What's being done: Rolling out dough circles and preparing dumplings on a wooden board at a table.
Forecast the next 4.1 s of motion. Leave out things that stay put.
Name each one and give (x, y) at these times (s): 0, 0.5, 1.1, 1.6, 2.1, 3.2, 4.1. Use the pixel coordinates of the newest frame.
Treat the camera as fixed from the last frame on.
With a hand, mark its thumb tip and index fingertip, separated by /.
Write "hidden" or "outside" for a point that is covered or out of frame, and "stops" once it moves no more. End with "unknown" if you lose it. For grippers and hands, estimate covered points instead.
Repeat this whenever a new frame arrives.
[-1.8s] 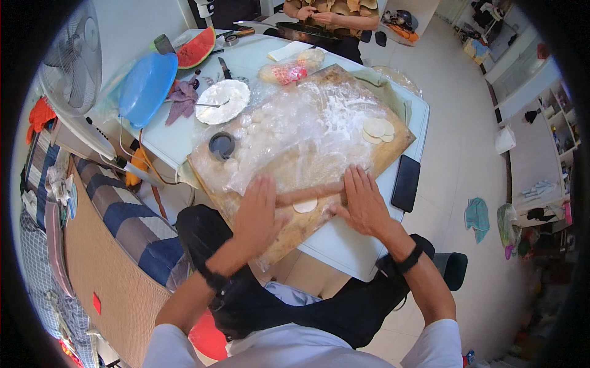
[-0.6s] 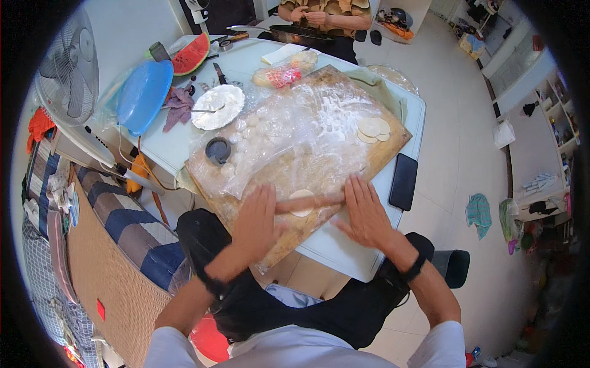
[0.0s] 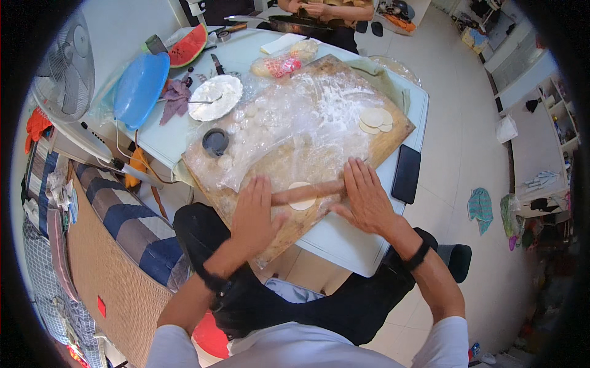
wooden rolling pin: (307, 192) (306, 184) (307, 206) (275, 160) (243, 149) (229, 139) (230, 140)
round dough wrapper: (301, 196) (301, 196) (301, 196) (297, 195) (294, 228) (380, 118) (380, 118)
left hand: (283, 216)/(265, 179) (284, 200)/(264, 164) (272, 222)/(276, 200) (224, 209)/(224, 190) (204, 202)/(200, 182) (196, 199)/(190, 181) (197, 202)/(190, 182)
right hand: (332, 208)/(349, 165) (330, 192)/(347, 153) (335, 222)/(350, 184) (297, 219)/(305, 186) (303, 249)/(296, 225) (297, 163)/(292, 156) (288, 167)/(282, 160)

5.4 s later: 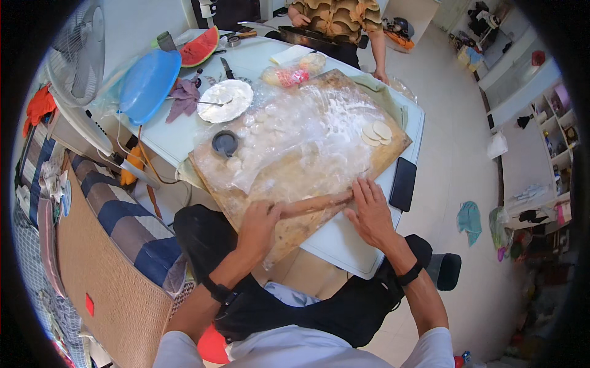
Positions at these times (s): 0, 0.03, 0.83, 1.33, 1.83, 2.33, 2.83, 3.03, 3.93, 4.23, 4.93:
wooden rolling pin: (312, 204) (312, 203) (307, 197) (308, 191) (311, 209) (307, 193) (309, 196) (309, 205) (311, 198) (308, 196) (308, 212)
left hand: (273, 221)/(280, 203) (273, 219)/(279, 200) (280, 222)/(264, 186) (281, 216)/(261, 180) (284, 244)/(269, 205) (284, 221)/(265, 183) (285, 223)/(269, 187) (285, 237)/(270, 198) (287, 218)/(270, 180) (286, 212)/(267, 176) (286, 236)/(268, 198)
right hand: (348, 210)/(356, 182) (345, 210)/(356, 181) (334, 209)/(349, 174) (333, 206)/(349, 169) (336, 222)/(351, 184) (333, 212)/(349, 174) (333, 217)/(349, 178) (336, 219)/(350, 179) (335, 217)/(352, 182) (333, 211)/(350, 173) (333, 227)/(347, 188)

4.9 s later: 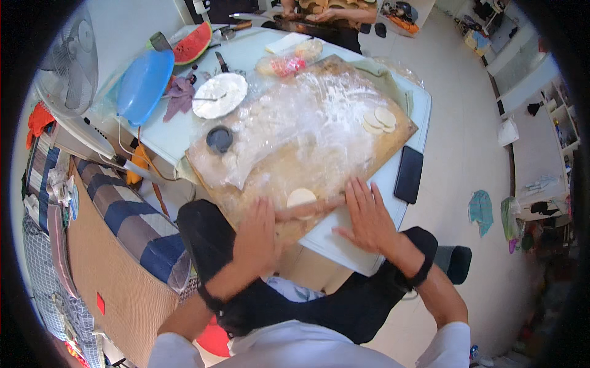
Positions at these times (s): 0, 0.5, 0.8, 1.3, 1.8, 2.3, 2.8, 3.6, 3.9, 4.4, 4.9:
wooden rolling pin: (309, 209) (310, 194) (314, 213) (309, 214) (270, 162) (236, 139) (231, 141) (225, 140) (224, 139) (247, 148) (247, 146)
round dough wrapper: (301, 201) (301, 201) (301, 201) (301, 201) (296, 208) (295, 232) (384, 140) (386, 120) stops
left hand: (287, 234)/(268, 196) (289, 212)/(268, 177) (285, 241)/(276, 208) (274, 226)/(280, 209) (226, 207)/(225, 186) (203, 196)/(198, 175) (199, 199)/(195, 179) (199, 199)/(192, 181) (198, 201)/(189, 182) (210, 201)/(204, 182) (210, 200)/(205, 179)
right hand: (335, 225)/(350, 183) (335, 208)/(351, 168) (339, 226)/(353, 186) (338, 232)/(349, 194) (291, 236)/(297, 199) (308, 244)/(294, 223) (382, 148)/(380, 135) (301, 157)/(302, 148) (287, 143)/(291, 134) (269, 142)/(273, 130) (271, 174)/(280, 154)

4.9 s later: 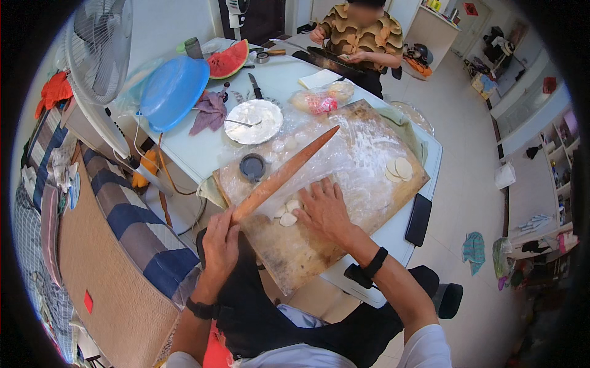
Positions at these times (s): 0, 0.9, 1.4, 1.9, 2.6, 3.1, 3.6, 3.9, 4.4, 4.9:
wooden rolling pin: (278, 178) (280, 178) (275, 175) (269, 172) (267, 172) (268, 172) (270, 177) (277, 177) stops
round dough wrapper: hidden hidden hidden hidden hidden hidden hidden hidden (335, 185) (337, 218)
handful of small dough pieces: (292, 211) (300, 206) (308, 198) (325, 196) (325, 196) (322, 196) (326, 187) stops
right hand: (295, 208)/(304, 189) (296, 217)/(304, 190) (300, 195)/(310, 182) (261, 215)/(264, 197) (262, 222)/(266, 208) (297, 209)/(307, 190) (316, 195)/(323, 181) (335, 192)/(333, 183) (337, 192)/(338, 188) (345, 225)/(340, 217)

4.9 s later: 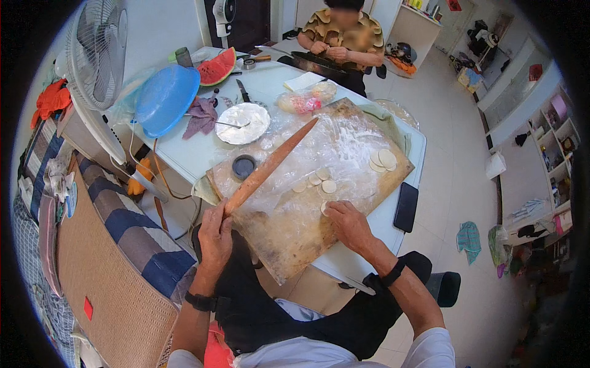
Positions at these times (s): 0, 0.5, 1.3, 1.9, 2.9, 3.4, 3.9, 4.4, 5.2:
wooden rolling pin: (265, 169) (269, 175) (318, 229) (317, 227) (320, 215) (321, 229) (318, 220) (319, 213) (322, 216)
round dough wrapper: (326, 209) (314, 222) (323, 222) stops
left hand: (228, 219)/(225, 199) (228, 219)/(226, 200) (280, 242)/(287, 229) (282, 241)/(283, 214) (295, 235)/(282, 201) (288, 260)/(280, 226) (291, 245)/(279, 211) (296, 230)/(280, 198) (302, 232)/(287, 197)
right hand: (335, 217)/(330, 209) (315, 229)/(316, 224) (354, 235)/(360, 212) (341, 243)/(358, 213) (342, 227)/(359, 196) (344, 242)/(361, 209) (343, 232)/(361, 200) (341, 220)/(359, 189) (343, 227)/(361, 194)

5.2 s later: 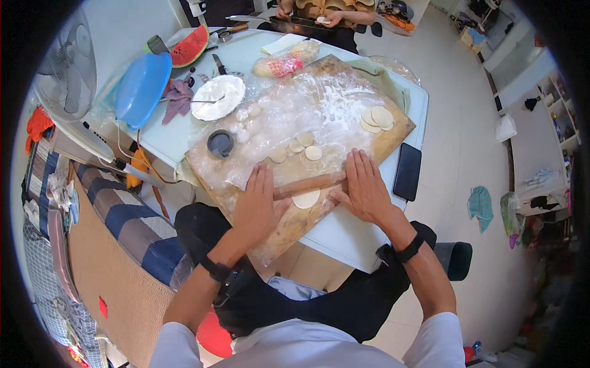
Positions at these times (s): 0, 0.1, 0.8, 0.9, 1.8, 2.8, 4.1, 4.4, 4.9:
wooden rolling pin: (309, 185) (311, 191) (312, 186) (312, 188) (306, 190) (309, 202) (269, 149) stops
round dough wrapper: (306, 197) (306, 197) (306, 197) (306, 197) (306, 197) (306, 197) (288, 227) (349, 176) (368, 123)
left hand: (288, 204)/(267, 168) (288, 219)/(271, 182) (291, 206)/(272, 169) (289, 210)/(272, 173) (282, 207)/(266, 174) (277, 222)/(274, 193) (225, 192)/(222, 176) stops

